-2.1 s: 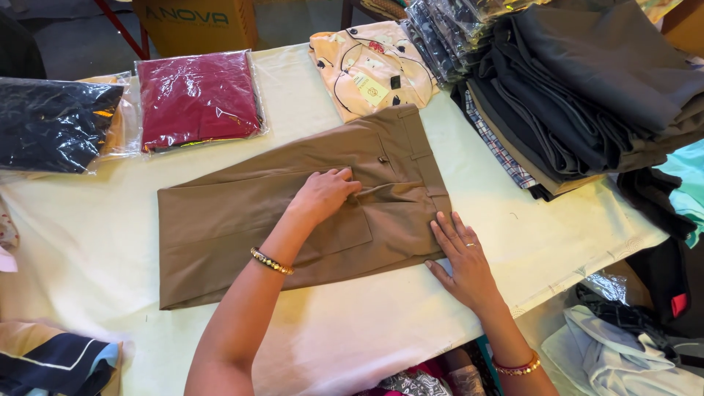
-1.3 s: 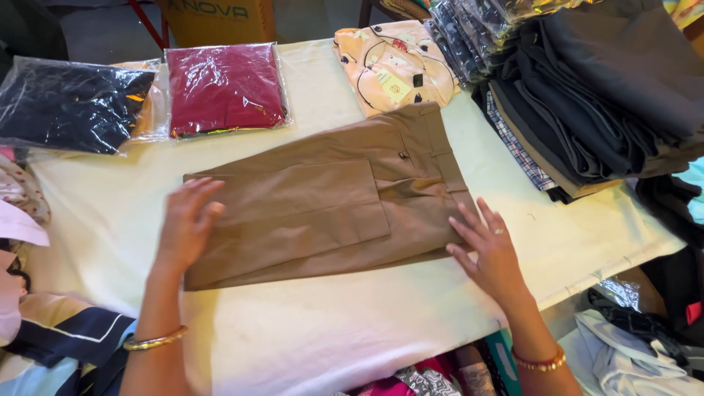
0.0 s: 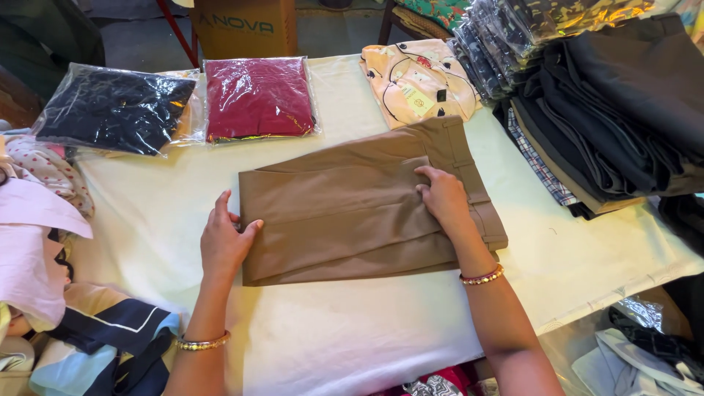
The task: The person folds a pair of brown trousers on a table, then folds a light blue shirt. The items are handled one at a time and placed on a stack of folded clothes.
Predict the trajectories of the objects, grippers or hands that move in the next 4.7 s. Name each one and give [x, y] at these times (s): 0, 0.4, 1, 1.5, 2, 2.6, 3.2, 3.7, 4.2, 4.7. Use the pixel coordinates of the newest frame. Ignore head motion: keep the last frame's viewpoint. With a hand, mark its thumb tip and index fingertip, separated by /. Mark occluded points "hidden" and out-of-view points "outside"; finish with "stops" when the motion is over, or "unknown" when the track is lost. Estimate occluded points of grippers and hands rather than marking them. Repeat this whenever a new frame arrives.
brown trousers: [372, 205] [374, 205] [410, 196] [422, 198] [416, 195] [417, 192] [424, 201] [421, 194] stops
left hand: [260, 224]/[228, 194] [266, 219]/[260, 209] [369, 158]/[369, 142] [451, 184]/[454, 171] [351, 133]/[353, 128] [363, 138]/[352, 135] [416, 185]/[419, 155] [382, 194]/[352, 165] [440, 242]/[465, 211] [442, 245]/[464, 219]
right hand: [416, 189]/[416, 171] [374, 213]/[369, 185] [435, 211]/[431, 180] [465, 181]/[467, 166] [455, 195]/[455, 170] [404, 258]/[385, 245] [470, 194]/[481, 179] [470, 197]/[479, 186] [472, 199]/[479, 190] [469, 204]/[481, 201]

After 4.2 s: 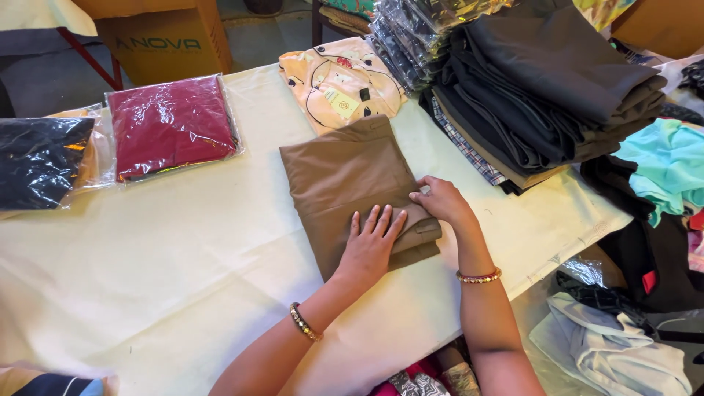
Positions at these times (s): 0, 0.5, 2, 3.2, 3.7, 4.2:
brown trousers: [356, 196] [356, 198] [359, 191] [299, 196] [288, 195] [294, 197]
left hand: [384, 247]/[402, 212] [387, 249]/[405, 219] [402, 234]/[412, 207] [215, 229]/[229, 217] [236, 226]/[221, 198] [236, 226]/[231, 205]
right hand: [412, 196]/[419, 186] [409, 202]/[422, 196] [383, 166]/[392, 122] [366, 242]/[374, 214] [342, 207]/[349, 172] [366, 188]/[366, 166]

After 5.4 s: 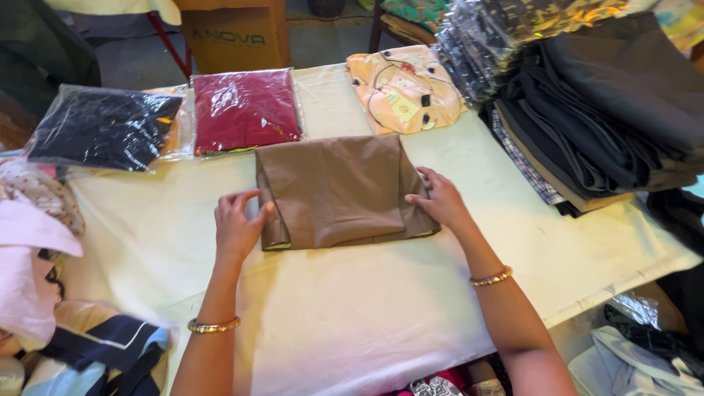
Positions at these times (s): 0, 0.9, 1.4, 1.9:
brown trousers: [341, 192] [412, 167] [665, 39] [615, 70]
left hand: [279, 213]/[268, 198] [338, 189]/[354, 134] unknown
right hand: [408, 199]/[419, 169] [441, 202]/[444, 154] [673, 97]/outside [667, 73]/outside

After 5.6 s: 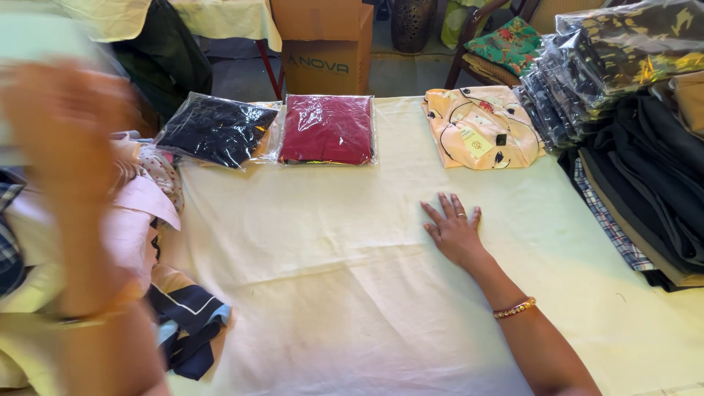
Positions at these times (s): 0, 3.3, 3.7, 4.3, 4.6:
light blue shirt: hidden [461, 222] [449, 200] [439, 123] [430, 213]
right hand: [426, 225]/[424, 203] [453, 77]/[457, 59] unknown

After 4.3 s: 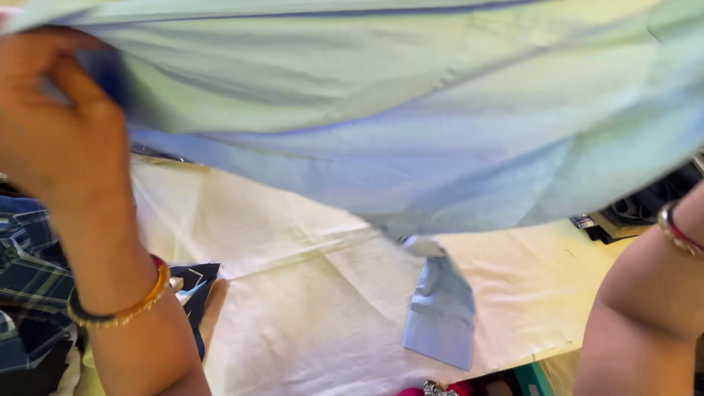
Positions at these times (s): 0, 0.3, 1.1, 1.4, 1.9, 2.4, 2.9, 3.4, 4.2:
light blue shirt: [385, 116] [386, 207] [335, 207] [340, 199] [290, 207] [281, 212] [287, 213] [324, 211] [326, 211]
left hand: [96, 101]/[127, 90] [199, 123]/[212, 125] [267, 289]/[284, 249] [258, 267]/[269, 249] [243, 193]/[262, 180] [262, 192]/[262, 185] [251, 185]/[253, 176] [377, 207]/[382, 183] [201, 253]/[199, 245]

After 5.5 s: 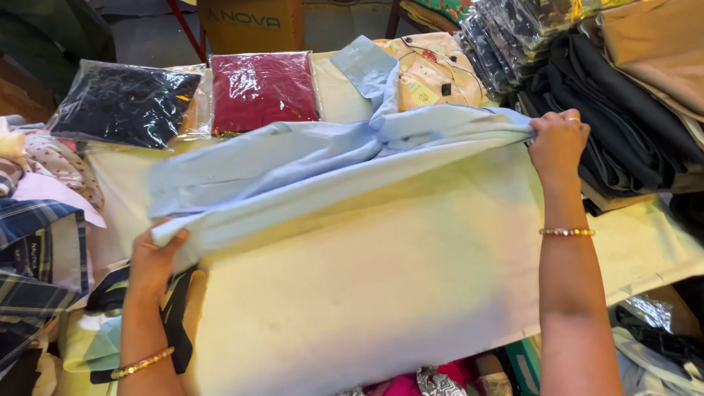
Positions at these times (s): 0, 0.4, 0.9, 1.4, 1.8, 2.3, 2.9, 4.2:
light blue shirt: [336, 160] [339, 176] [336, 182] [345, 184] [345, 190] [341, 190] [343, 189] [366, 193]
left hand: [185, 233]/[181, 222] [204, 244]/[206, 231] [201, 246]/[206, 231] [180, 233]/[176, 228] [184, 244]/[172, 235] [262, 244]/[256, 211] [288, 252]/[291, 220] [323, 57]/[321, 55]
right hand: [537, 136]/[530, 130] [447, 170]/[439, 135] [494, 153]/[505, 146] [513, 176]/[515, 179] [512, 195]/[523, 186] [449, 205]/[453, 174] [410, 222]/[408, 189] [455, 209]/[458, 177]

